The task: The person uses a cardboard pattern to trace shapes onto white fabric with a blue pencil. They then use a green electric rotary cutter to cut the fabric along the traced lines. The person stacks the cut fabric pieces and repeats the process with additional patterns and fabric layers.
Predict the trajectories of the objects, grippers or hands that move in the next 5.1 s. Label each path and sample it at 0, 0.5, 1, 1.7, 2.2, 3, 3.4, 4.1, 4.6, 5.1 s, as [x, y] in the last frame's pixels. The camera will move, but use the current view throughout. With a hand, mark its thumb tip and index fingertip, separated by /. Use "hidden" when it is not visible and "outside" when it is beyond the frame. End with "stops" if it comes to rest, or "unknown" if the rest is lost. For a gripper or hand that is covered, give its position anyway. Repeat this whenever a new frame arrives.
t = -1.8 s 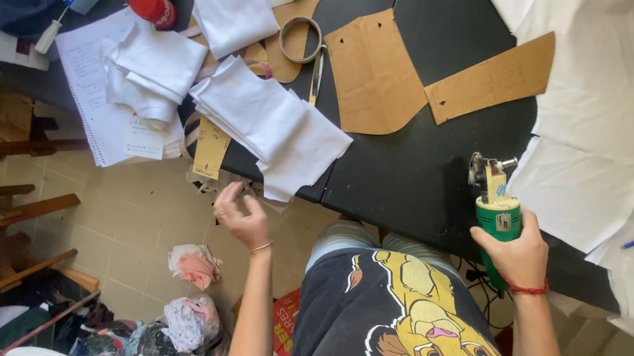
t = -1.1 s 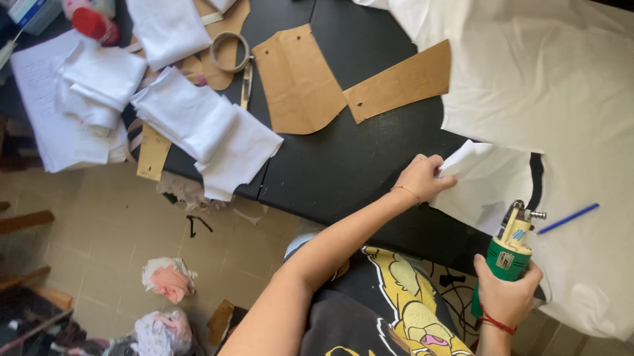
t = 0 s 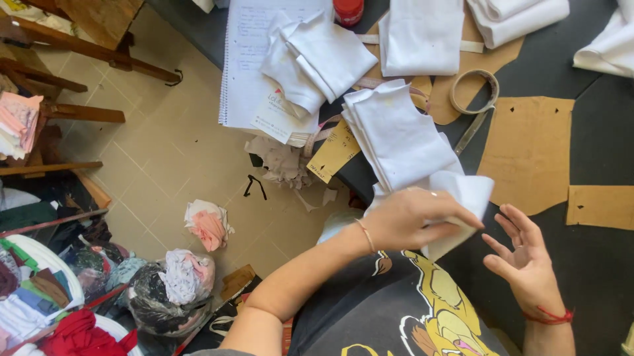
cut white fabric piece: [456, 206] [484, 197] [531, 254] [562, 270] [578, 262] [611, 219] [461, 210] [408, 131] [415, 5] [421, 5]
folded white fabric pieces: [394, 133] [394, 133] [394, 133] [405, 136] [404, 135] [416, 157] [414, 155] [412, 131] [412, 131] [406, 133]
left hand: [461, 228]/[480, 225] [443, 205]/[452, 190] [403, 179]/[406, 168] [388, 130]/[372, 122] [383, 131]/[374, 120] [464, 221]/[462, 211] [471, 240]/[470, 232] [396, 145]/[405, 127] [423, 54]/[432, 14] [365, 114]/[359, 107]
right hand: [493, 256]/[517, 205] [539, 234]/[571, 185] [571, 281]/[575, 283] [611, 274]/[629, 269] [615, 261]/outside outside [466, 190]/[447, 180] [525, 208]/[511, 196] [523, 221]/[518, 208] [515, 217]/[508, 204]

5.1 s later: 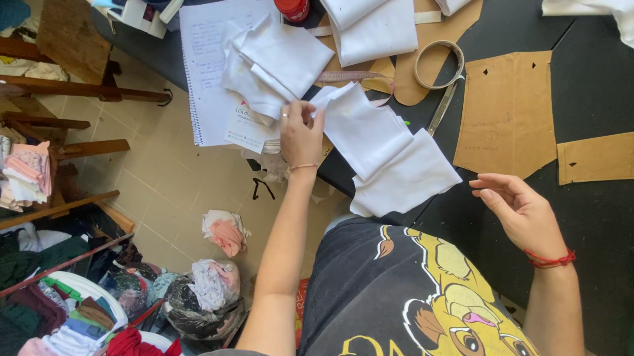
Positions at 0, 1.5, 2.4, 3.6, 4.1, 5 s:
folded white fabric pieces: [362, 129] [385, 143] [355, 117] stops
wide cardboard pattern: [506, 114] [506, 114] [534, 204] [576, 240] stops
narrow cardboard pattern: [597, 158] [597, 158] [597, 158] [620, 157] [523, 86] [523, 86]
left hand: [321, 116]/[313, 111] [399, 169]/[385, 166] [542, 207]/[568, 210] [614, 171]/[616, 143] outside outside
right hand: [485, 194]/[478, 180] [508, 192]/[515, 188] [570, 245]/[577, 238] outside outside outside

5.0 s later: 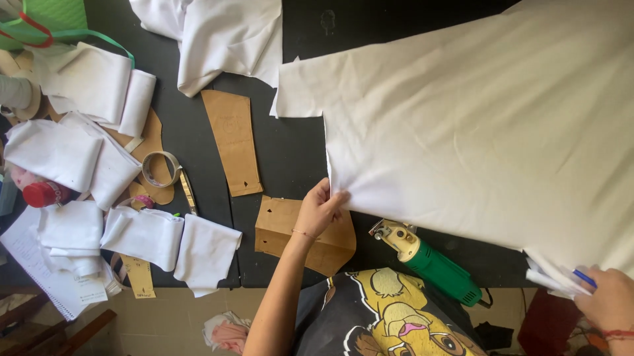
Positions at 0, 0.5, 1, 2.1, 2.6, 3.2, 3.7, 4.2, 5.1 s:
green electric rotary cutter: [426, 260] [426, 260] [426, 260] [419, 255] [406, 269] [411, 268] stops
wide cardboard pattern: [305, 235] [305, 235] [305, 235] [305, 235] [305, 235] [298, 243] [417, 172] [400, 157] [396, 151]
blue pencil: [584, 278] hidden hidden [461, 268] [423, 253] [439, 236] [492, 219] [472, 181] [477, 159]
large white fabric sheet: [485, 133] [573, 6] [493, 113] [472, 124] [472, 124] [472, 124] [472, 124] [472, 124] [488, 105]
left hand: [346, 192]/[340, 197] outside [343, 169]/[330, 184] [293, 124]/[290, 114] [328, 184]/[321, 183] [261, 227]/[257, 225] [358, 166]/[353, 164] [340, 161]/[338, 146] [312, 74]/[290, 76]

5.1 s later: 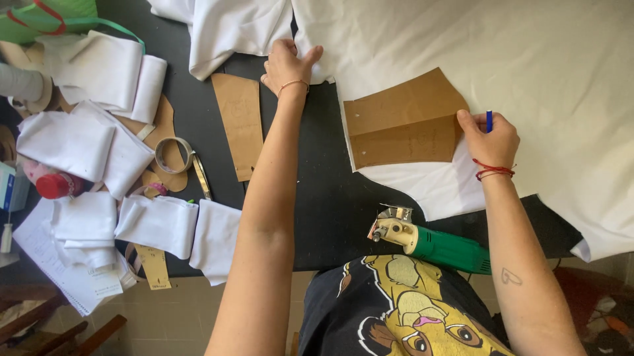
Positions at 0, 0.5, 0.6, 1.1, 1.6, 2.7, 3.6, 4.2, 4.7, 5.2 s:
wide cardboard pattern: [406, 123] [404, 124] [405, 126] [403, 126] [404, 126] [393, 120] [401, 117] [401, 119] [399, 118] [396, 119]
blue pencil: [489, 125] [482, 118] [482, 119] [481, 119] [481, 119] [412, 78] [476, 64] [483, 99] [478, 148] [405, 160]
large white fabric sheet: [495, 79] [479, 82] [476, 82] [487, 81] [469, 88] [517, 98] stops
left hand: [320, 49]/[297, 53] [318, 46]/[314, 39] [318, 44]/[310, 38] outside [309, 31]/outside [420, 136]/[415, 107] [427, 129]/[434, 103] [444, 142]/[449, 107] [437, 136]/[449, 114] [360, 158]/[367, 138]
right hand: [461, 112]/[470, 124] [454, 115]/[463, 123] [452, 115]/[461, 123] [454, 115]/[462, 123] [457, 115]/[466, 122] [409, 73]/[404, 76] [474, 59]/[471, 61] [481, 100]/[483, 91] [474, 149]/[476, 141] [391, 165]/[391, 156]

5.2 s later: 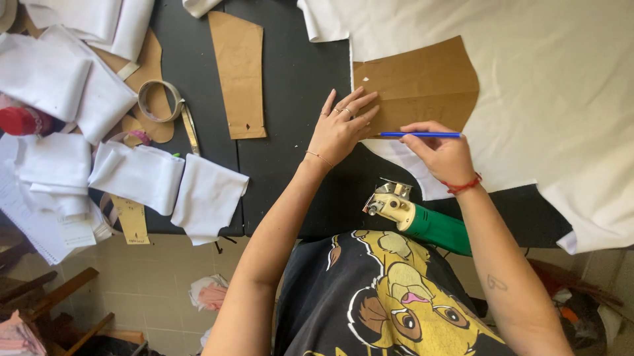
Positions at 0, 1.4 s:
wide cardboard pattern: [416, 89] [353, 140]
blue pencil: [420, 134] [324, 174]
left hand: [368, 130]/[379, 108] [148, 220]/[111, 230]
right hand: [405, 138]/[405, 129] [312, 181]/[313, 180]

